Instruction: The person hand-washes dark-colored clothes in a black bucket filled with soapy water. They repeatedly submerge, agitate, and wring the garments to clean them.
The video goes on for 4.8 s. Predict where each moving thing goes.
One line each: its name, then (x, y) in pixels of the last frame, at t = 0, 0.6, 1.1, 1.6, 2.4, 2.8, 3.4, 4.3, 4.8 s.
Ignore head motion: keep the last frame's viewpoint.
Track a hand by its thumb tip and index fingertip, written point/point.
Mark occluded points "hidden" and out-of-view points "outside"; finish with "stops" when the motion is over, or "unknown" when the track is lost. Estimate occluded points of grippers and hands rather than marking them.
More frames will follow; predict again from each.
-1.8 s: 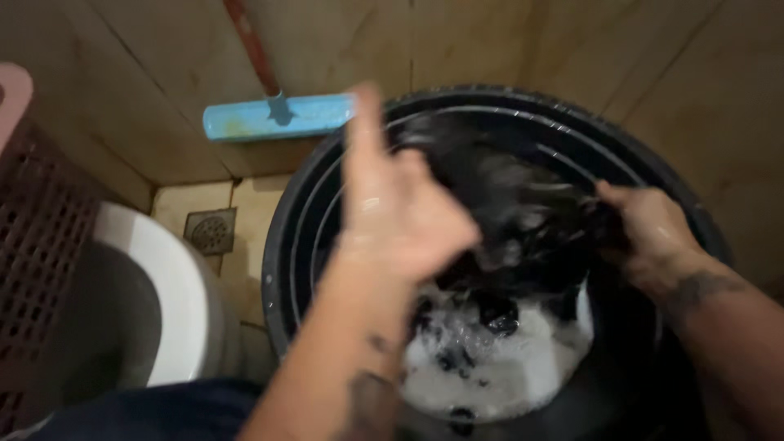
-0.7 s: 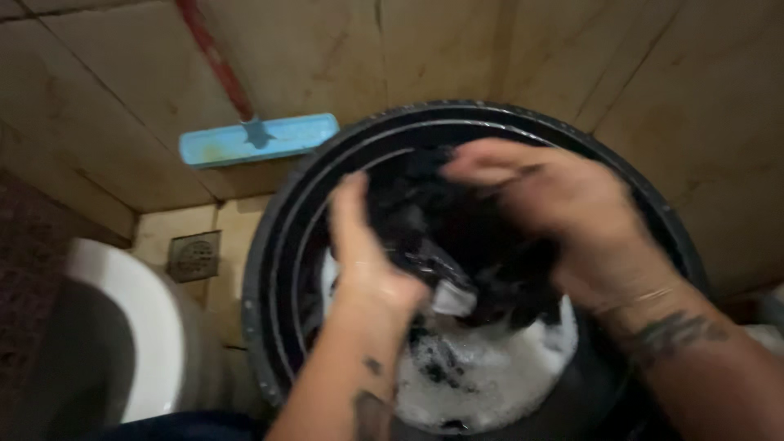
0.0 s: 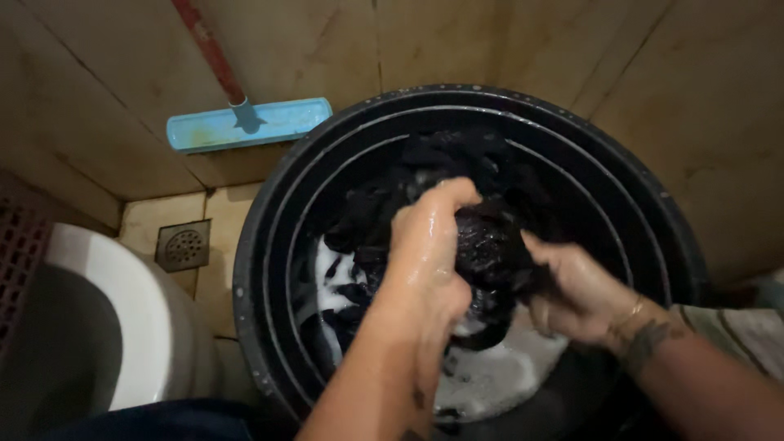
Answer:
small black garment: (488, 263) (463, 233) (459, 228) (483, 314) (495, 276) (498, 256) (461, 355) (509, 378) (504, 308)
left hand: (473, 194)/(477, 198) (399, 118)/(418, 125) (423, 125)/(441, 128) (452, 290)/(404, 260) (537, 261)/(484, 296) (482, 199)/(514, 246) (448, 380)/(438, 384) (551, 395)/(555, 316) (524, 213)/(523, 229)
right hand: (515, 249)/(494, 238) (534, 247)/(501, 264) (468, 339)/(454, 307) (527, 254)/(508, 265) (505, 184)/(472, 164) (537, 181)/(516, 179) (536, 428)/(520, 420) (537, 416)/(520, 409) (543, 276)/(527, 273)

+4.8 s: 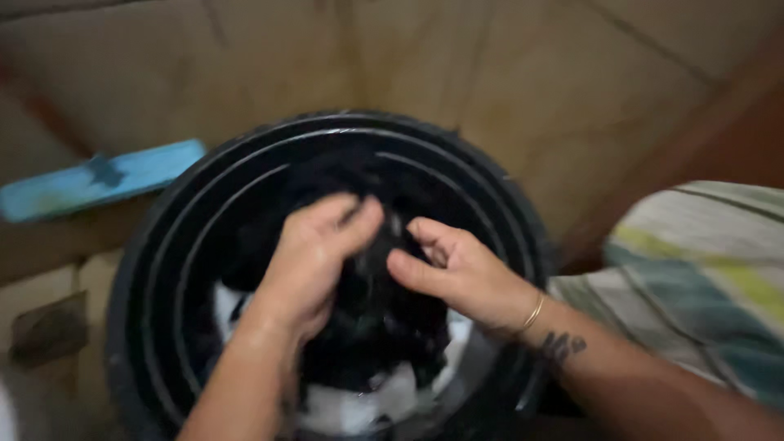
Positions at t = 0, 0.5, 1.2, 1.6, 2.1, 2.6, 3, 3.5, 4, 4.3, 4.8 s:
small black garment: (374, 300) (317, 243) (370, 287) (363, 275) (326, 288) (336, 229) (290, 200) (345, 246) (336, 288) (370, 258) (329, 219)
left hand: (371, 215)/(376, 228) (187, 171)/(236, 157) (332, 231)/(360, 237) (325, 213)/(351, 216) (335, 228)/(353, 238) (372, 238)/(376, 254) (116, 77)/(185, 70) (253, 197)/(294, 195) (342, 211)/(358, 215) (289, 209)/(302, 204) (200, 193)/(262, 160)
right hand: (400, 264)/(391, 265) (394, 268)/(390, 273) (317, 245)/(329, 253) (355, 223)/(346, 227) (290, 262)/(300, 263) (355, 131)/(331, 135) (394, 215)/(382, 206) (338, 225)/(330, 215) (325, 250)/(341, 253) (404, 174)/(407, 197) (364, 302)/(362, 270)

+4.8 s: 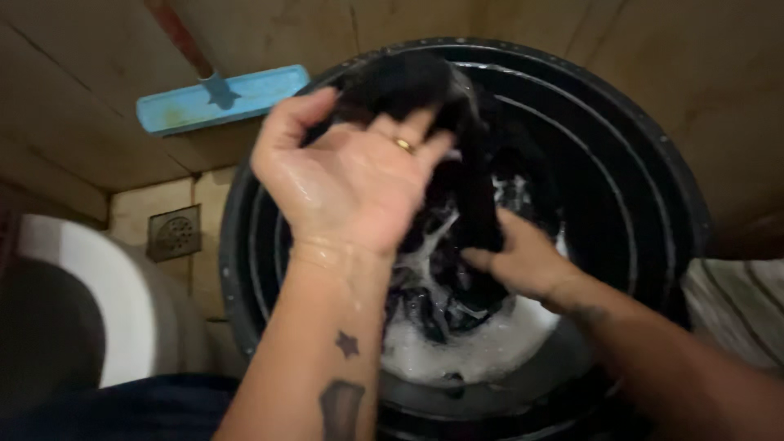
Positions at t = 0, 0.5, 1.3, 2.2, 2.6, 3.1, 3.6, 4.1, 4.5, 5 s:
small black garment: (453, 153) (505, 213) (418, 234) (483, 287) (480, 311) (511, 296) (579, 191) (506, 250) (532, 223) (478, 227)
left hand: (334, 95)/(398, 68) (484, 159)/(456, 164) (404, 149)/(432, 156) (444, 296)/(426, 246) (436, 341)/(429, 319) (554, 260)/(533, 258) (481, 209)/(458, 210) (472, 152)/(490, 173) (498, 119)/(517, 145) (462, 131)/(463, 145)
right hand: (467, 255)/(467, 220) (536, 144)/(512, 105) (415, 237)/(404, 210) (517, 269)/(536, 280) (515, 327)/(521, 322) (507, 309)/(504, 269) (733, 67)/(633, 97) (428, 183)/(443, 201) (527, 133)/(519, 161) (474, 269)/(479, 243)

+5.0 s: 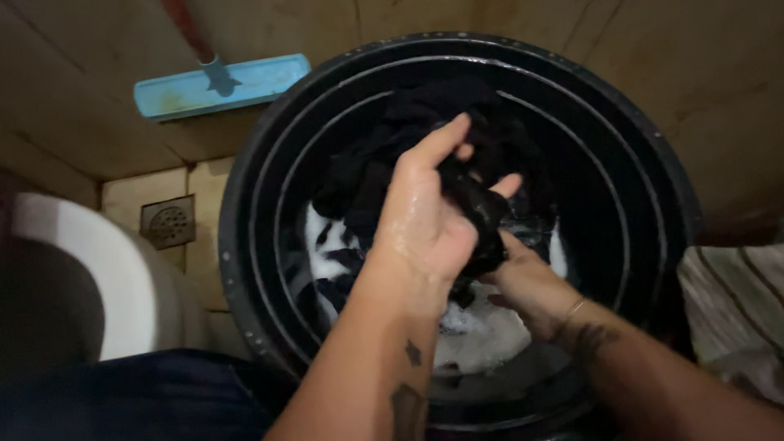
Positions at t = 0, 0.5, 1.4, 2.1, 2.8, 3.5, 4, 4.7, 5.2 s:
small black garment: (475, 214) (508, 208) (525, 162) (489, 230) (476, 175) (493, 226) (477, 253) (478, 275) (452, 308)
left hand: (462, 116)/(463, 130) (535, 106)/(525, 120) (382, 85)/(396, 93) (475, 146)/(477, 161) (387, 71)/(444, 75) (369, 114)/(431, 132) (454, 177)/(472, 192) (524, 224)/(486, 186) (457, 378)/(430, 348)
right hand: (471, 258)/(474, 234) (546, 187)/(535, 179) (586, 115)/(550, 96) (483, 147)/(481, 167) (583, 143)/(563, 176) (546, 160)/(528, 177) (464, 171)/(464, 186) (518, 233)/(500, 226) (493, 362)/(490, 347)

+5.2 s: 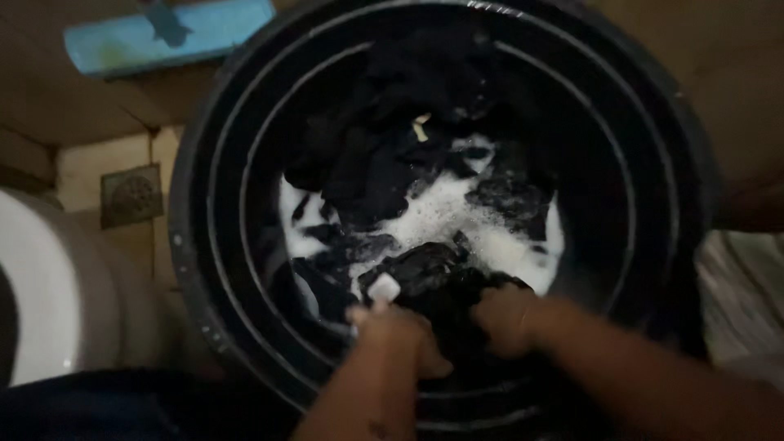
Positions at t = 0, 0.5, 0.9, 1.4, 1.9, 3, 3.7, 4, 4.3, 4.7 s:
small black garment: (441, 294) (421, 255) (416, 262) (432, 283) (427, 165) (440, 139) (421, 153) (437, 164) (420, 216) (432, 246)
left hand: (444, 370)/(416, 336) (416, 296)/(405, 281) (421, 313)/(408, 301) (439, 331)/(435, 318) outside outside/(489, 7) (411, 70)/(443, 75) (422, 98)/(420, 113) (380, 208)/(321, 167) (409, 267)/(422, 228)
right hand: (484, 351)/(480, 333) (451, 281)/(464, 271) (435, 305)/(441, 286) (490, 318)/(462, 296) (525, 137)/(490, 141) (472, 118)/(424, 98) (343, 141)/(362, 107) (422, 129)/(438, 137) (468, 217)/(484, 193) (466, 262)/(461, 229)

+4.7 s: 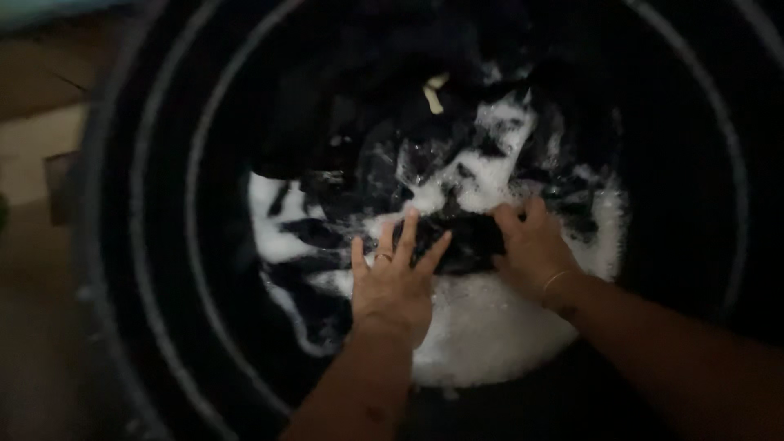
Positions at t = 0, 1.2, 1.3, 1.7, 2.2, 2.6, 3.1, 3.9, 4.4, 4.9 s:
small black garment: (459, 243) (550, 25) (783, 179) hidden (749, 173) (606, 294) (569, 293) hidden hidden hidden
left hand: (432, 275)/(447, 223) (522, 35)/outside unknown
right hand: (501, 260)/(494, 217) outside/(629, 146) unknown

